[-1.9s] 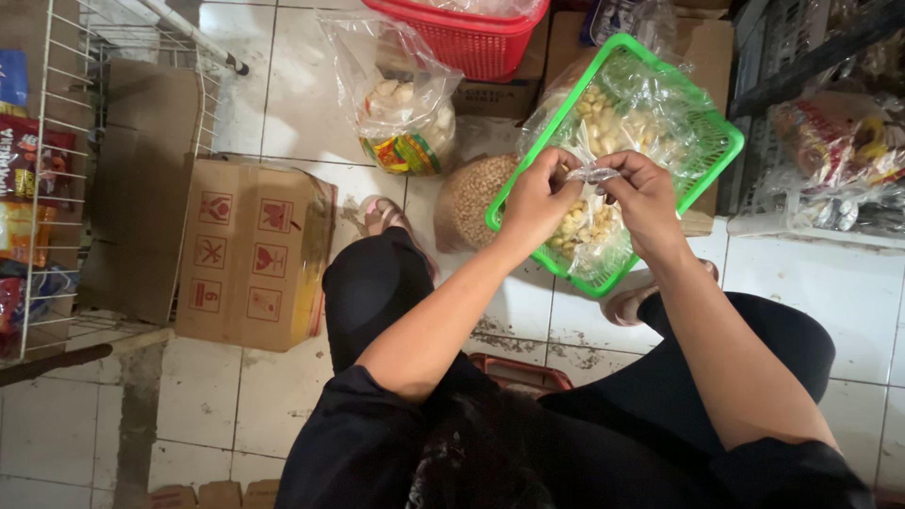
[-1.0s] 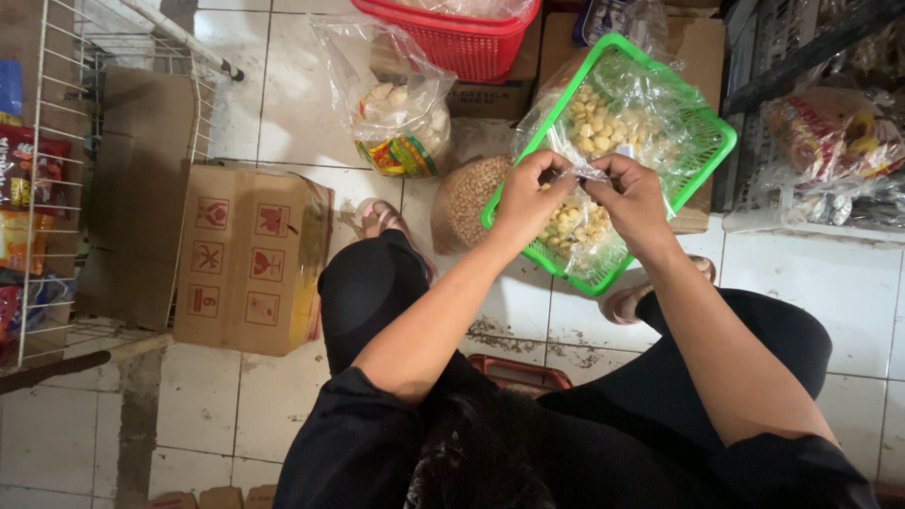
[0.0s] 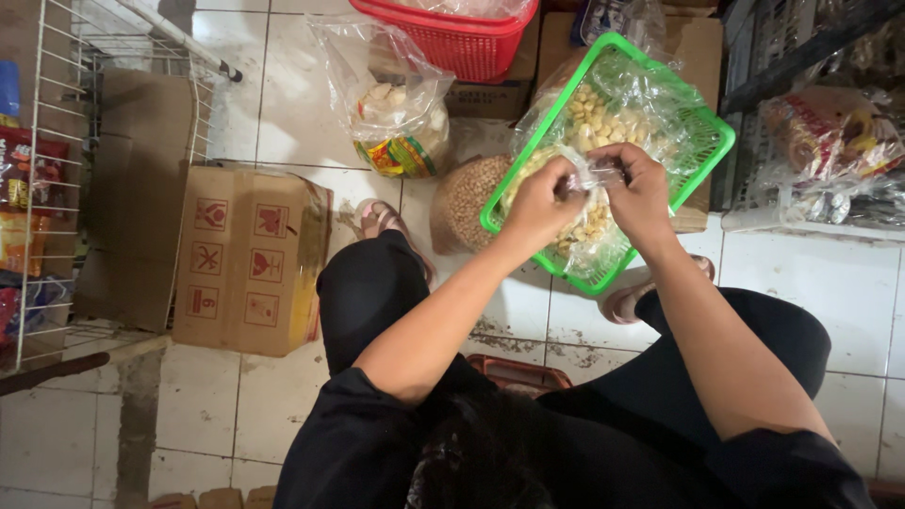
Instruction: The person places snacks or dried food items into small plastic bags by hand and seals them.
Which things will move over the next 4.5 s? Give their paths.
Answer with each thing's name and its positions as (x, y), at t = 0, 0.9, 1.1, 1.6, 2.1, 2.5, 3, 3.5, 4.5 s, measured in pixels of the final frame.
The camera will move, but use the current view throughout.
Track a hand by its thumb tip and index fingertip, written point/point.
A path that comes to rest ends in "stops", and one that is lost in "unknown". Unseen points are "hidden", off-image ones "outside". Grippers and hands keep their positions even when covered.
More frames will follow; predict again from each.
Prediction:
small clear plastic bag: (590, 174) (583, 166) (551, 156) (515, 157) (513, 165) (514, 168) (520, 170) (543, 178) (563, 194)
handful of pale yellow nuts: hidden hidden hidden hidden hidden hidden (560, 183) (596, 208) (584, 209)
left hand: (587, 195)/(581, 182) (571, 172)/(563, 176) (546, 156)/(537, 152) (511, 159)/(504, 147) (509, 167)/(503, 157) (511, 170)/(505, 159) (516, 172)/(510, 160) (540, 179)/(533, 165) (566, 185)/(567, 177)
right hand: (601, 170)/(595, 159) (589, 167)/(607, 161) (570, 169)/(575, 161) (543, 218)/(550, 187) (530, 224)/(541, 187) (529, 218)/(541, 174) (544, 202)/(551, 178) (593, 187)/(587, 180) (588, 204)/(579, 186)

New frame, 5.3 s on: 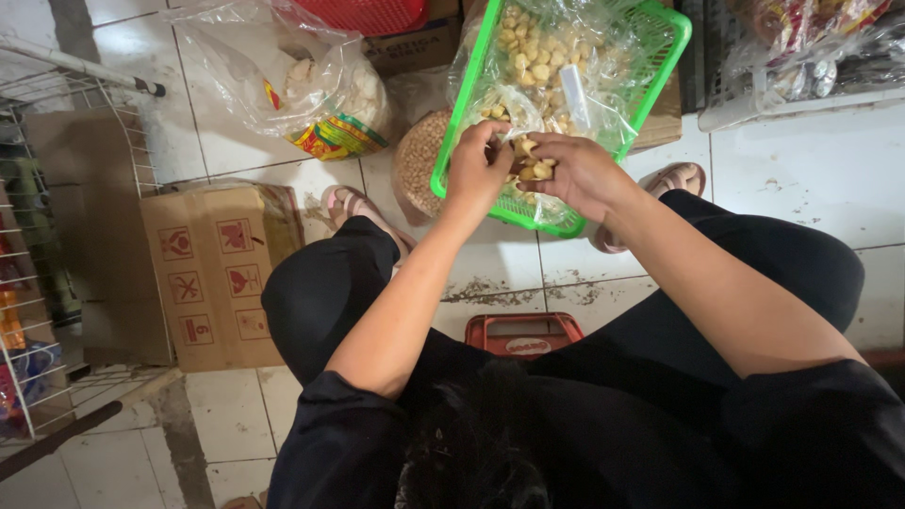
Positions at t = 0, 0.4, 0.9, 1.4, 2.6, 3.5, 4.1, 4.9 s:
small clear plastic bag: (506, 153) (503, 153) (506, 154) (509, 152) (502, 138) (455, 145) (459, 145) (490, 145)
handful of pale yellow nuts: hidden hidden hidden hidden hidden hidden (514, 149) (536, 156)
left hand: (509, 150)/(507, 129) (504, 146)/(504, 130) (502, 144)/(505, 136) (500, 145)/(504, 137) (487, 136)/(486, 130) (436, 123)/(438, 128) (441, 124)/(441, 131) (480, 145)/(478, 129)
right hand: (538, 148)/(521, 142) (538, 162)/(517, 148) (533, 165)/(516, 150) (540, 158)/(522, 135) (518, 124)/(520, 120) (504, 182)/(497, 146) (503, 158)/(511, 152) (547, 128)/(515, 131)

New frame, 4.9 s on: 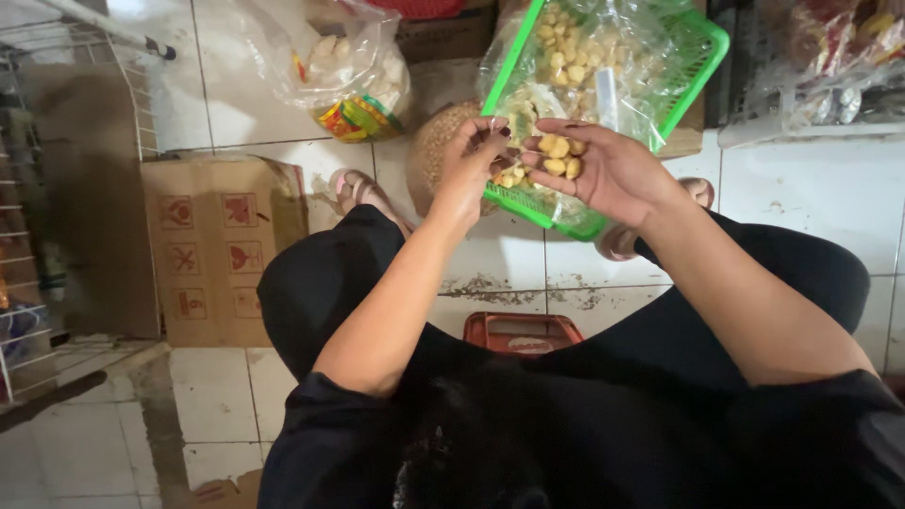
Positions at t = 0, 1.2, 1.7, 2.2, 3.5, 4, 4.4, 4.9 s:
small clear plastic bag: (512, 141) (519, 156) (547, 158) (533, 161) (581, 110) (591, 74) (543, 89) (543, 89)
left hand: (501, 141)/(501, 125) (506, 148)/(509, 140) (531, 157)/(536, 149) (522, 152)/(514, 135) (509, 157)/(509, 138) (512, 154)/(509, 134) (511, 156)/(507, 138) (521, 153)/(517, 136)
right hand: (575, 128)/(541, 129) (570, 141)/(550, 121) (539, 181)/(543, 101) (563, 122)/(527, 120) (609, 114)/(588, 101) (640, 58)/(633, 40) (619, 133)/(616, 126) (608, 99)/(601, 80)

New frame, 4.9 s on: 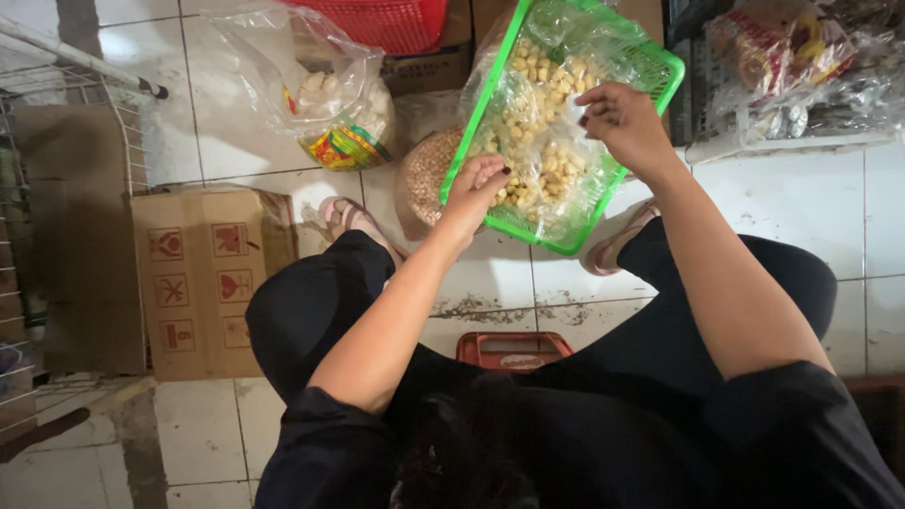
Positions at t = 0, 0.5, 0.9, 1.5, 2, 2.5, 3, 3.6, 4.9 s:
small clear plastic bag: (529, 112) (529, 112) (529, 112) (529, 112) (529, 112) (529, 112) (538, 107) (544, 51) (528, 73)
small clear plastic bag: (571, 116) (515, 183) (496, 176) (452, 131) (469, 154) (486, 176) (480, 171) (479, 177) (482, 191)
left hand: (508, 173)/(503, 157) (508, 180)/(516, 177) (481, 156)/(483, 163) (438, 133)/(444, 136) (456, 155)/(431, 121) (501, 173)/(471, 158) (473, 167)/(468, 167) (475, 169)/(469, 165) (476, 191)/(477, 178)
right hand: (586, 121)/(579, 104) (520, 192)/(508, 162) (515, 194)/(518, 192) (556, 146)/(555, 138) (551, 150)/(545, 151) (505, 181)/(497, 176) (530, 123)/(539, 87) (569, 64)/(580, 13) (566, 140)/(560, 127)

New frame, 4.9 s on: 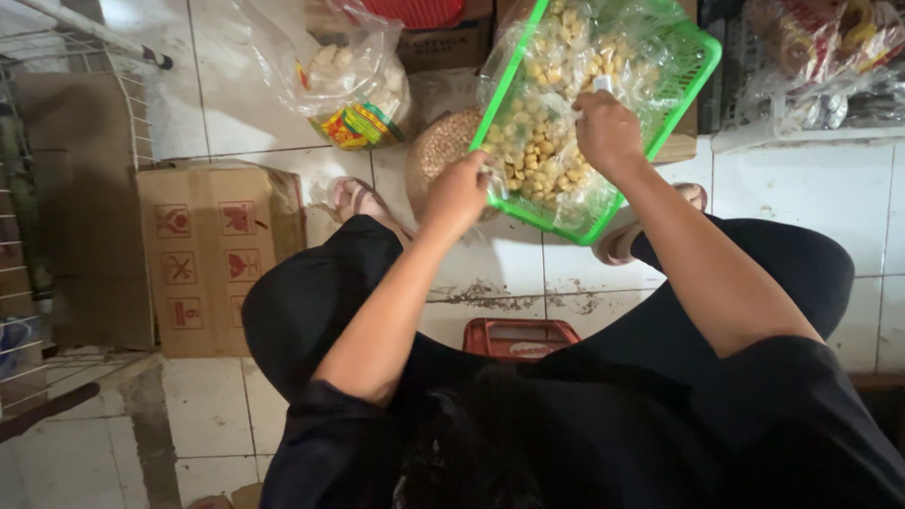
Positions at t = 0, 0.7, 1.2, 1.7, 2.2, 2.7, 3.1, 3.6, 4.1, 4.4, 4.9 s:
small clear plastic bag: (493, 175) (481, 165) (485, 166) (484, 168) (488, 162) (502, 159) (514, 152) (518, 146) (516, 145) (515, 146) (498, 167)
left hand: (487, 175)/(488, 162) (468, 159)/(469, 148) (475, 161)/(474, 147) (474, 161)/(474, 149) (478, 160)/(476, 149) (494, 150)/(488, 149) (503, 155)/(493, 154) (508, 157)/(492, 161) (504, 154)/(501, 147) (499, 148)/(499, 147) (496, 126)/(509, 131)
right hand: (581, 123)/(576, 110) (516, 187)/(502, 174) (538, 146)/(526, 138) (515, 187)/(505, 178) (543, 139)/(542, 122) (511, 169)/(510, 164) (527, 146)/(522, 136) (535, 137)/(536, 132) (530, 137)/(526, 138) (531, 135)/(529, 135) (499, 168)/(495, 157)

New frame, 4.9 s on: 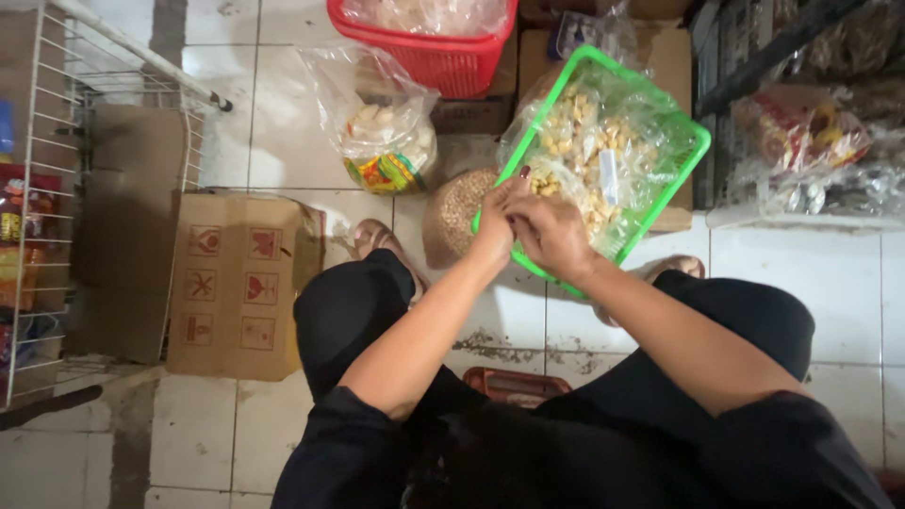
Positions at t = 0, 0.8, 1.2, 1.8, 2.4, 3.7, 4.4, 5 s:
small clear plastic bag: (518, 215) (538, 205) (549, 200) (551, 203) (554, 206) (539, 177) (553, 179) (548, 182)
left hand: (518, 181)/(529, 186) (533, 174)/(548, 174) (546, 174)/(560, 187) (542, 167)/(543, 186) (558, 179)/(568, 186) (532, 165)/(530, 180) (555, 191)/(545, 190) (538, 188)/(531, 180)
right hand: (520, 214)/(518, 204) (534, 186)/(528, 186) (550, 173)/(544, 164) (540, 209)/(522, 201) (563, 155)/(560, 130) (541, 183)/(543, 173) (566, 175)/(558, 166) (551, 187)/(554, 174)

